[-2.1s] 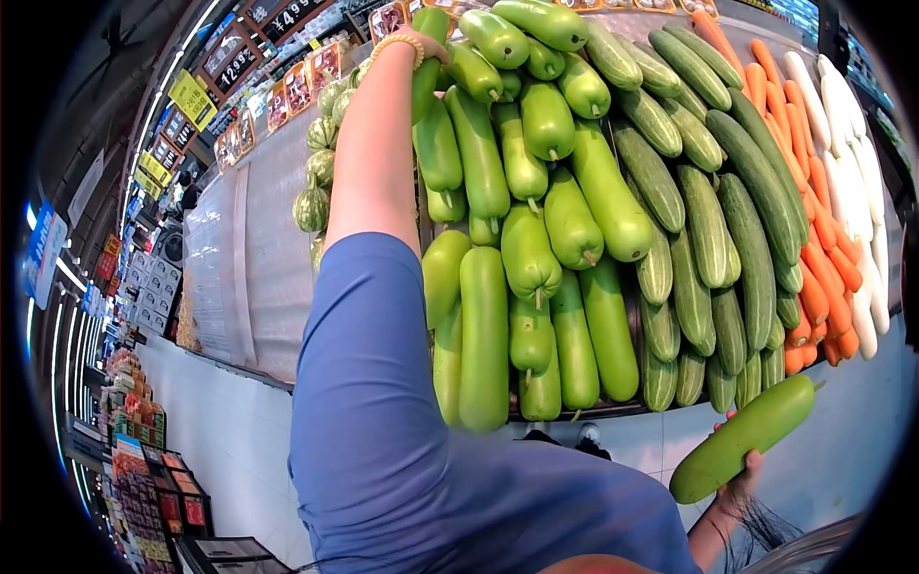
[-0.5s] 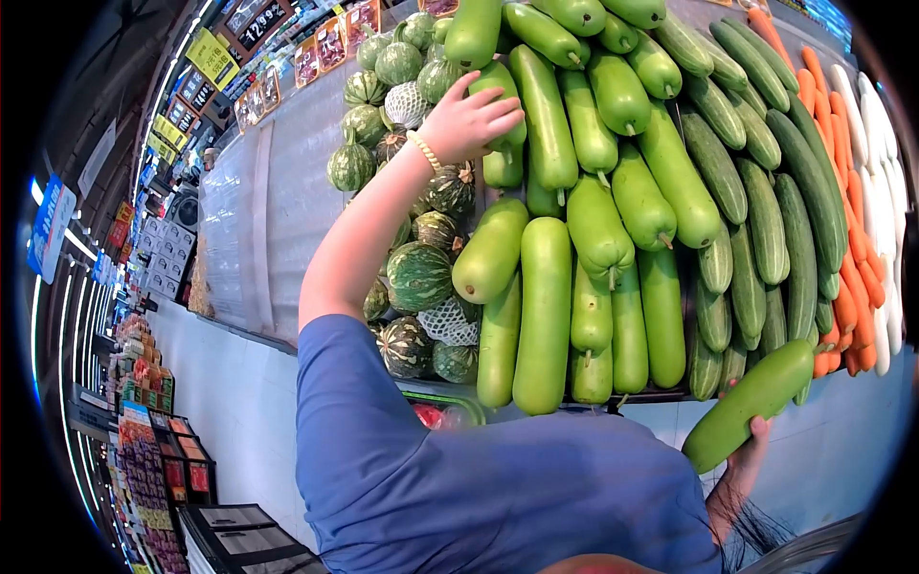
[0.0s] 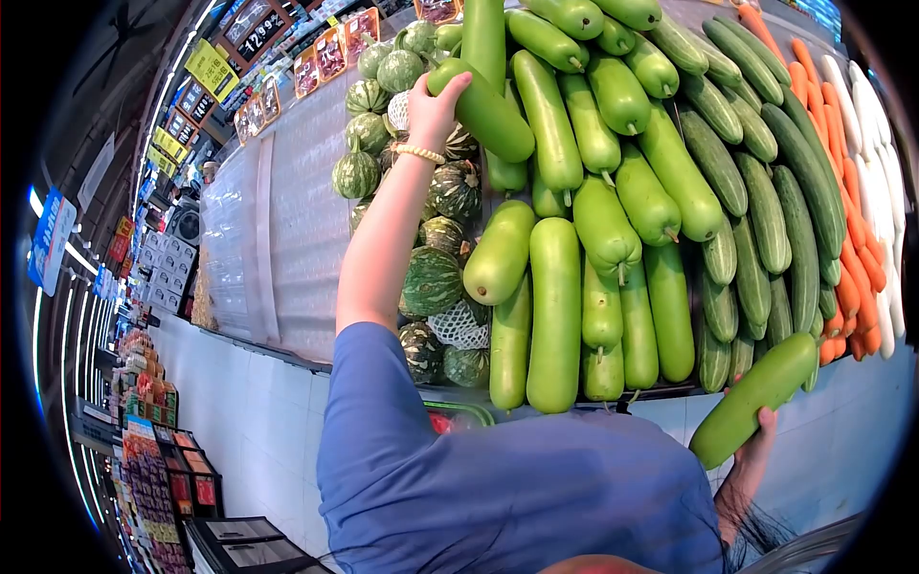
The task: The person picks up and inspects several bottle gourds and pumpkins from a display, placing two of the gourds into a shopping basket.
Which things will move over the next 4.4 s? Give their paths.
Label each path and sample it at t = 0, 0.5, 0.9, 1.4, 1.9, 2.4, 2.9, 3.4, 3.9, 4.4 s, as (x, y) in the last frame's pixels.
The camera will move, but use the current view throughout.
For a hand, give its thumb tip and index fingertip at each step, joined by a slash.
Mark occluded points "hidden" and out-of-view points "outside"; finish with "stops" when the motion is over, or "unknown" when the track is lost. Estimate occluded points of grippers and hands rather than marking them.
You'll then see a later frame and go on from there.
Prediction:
long curved green bottle gourd: (755, 399) (751, 396) (749, 389) (721, 340) (625, 354) (540, 428) (430, 460) (401, 465) (364, 478) (365, 491)
short plump green bottle gourd: (482, 110) (472, 123) (425, 162) (426, 236) (510, 292) (440, 374) (417, 462) (419, 461) (406, 437) (394, 411)
left hand: (468, 77)/(453, 73) (423, 66)/(470, 67) (369, 125)/(418, 96) (339, 221)/(385, 167) (425, 280)/(453, 250) (381, 431)/(429, 356) (367, 447)/(399, 441) (368, 452)/(401, 439) (377, 458)/(406, 435) (361, 440)/(388, 424)
right hand: (766, 410)/(758, 371) (763, 407)/(754, 370) (759, 401)/(752, 363) (740, 356)/(709, 307) (672, 313)/(578, 309) (579, 392)/(488, 403) (429, 454)/(427, 434) (393, 483)/(406, 422) (392, 506)/(369, 455) (381, 498)/(340, 481)

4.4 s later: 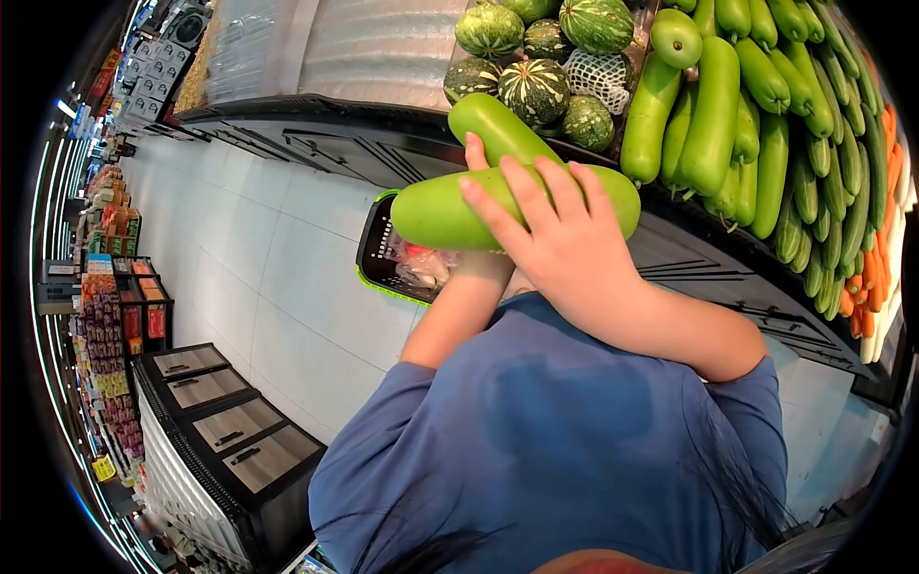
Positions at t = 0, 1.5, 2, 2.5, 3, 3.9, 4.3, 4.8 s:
long curved green bottle gourd: (514, 207) (659, 188) (658, 225) (659, 214) (668, 111) (667, 119) (646, 121) (647, 131)
short plump green bottle gourd: (503, 141) (549, 188) (606, 273) (539, 205) (515, 92) (524, 131) (548, 141) (560, 140)
left hand: (475, 150)/(525, 136) (595, 260)/(507, 147) (606, 249)/(592, 209) (538, 165)/(514, 94) (444, 66)/(521, 43) (443, 109)/(551, 70) (471, 83)/(580, 71) (527, 107)/(596, 94)
right hand: (526, 229)/(480, 176) (642, 265)/(628, 162) (647, 203)/(641, 155) (633, 232)/(641, 135) (717, 98)/(632, 67) (720, 111)/(614, 84) (696, 113)/(620, 97) (700, 132)/(616, 102)

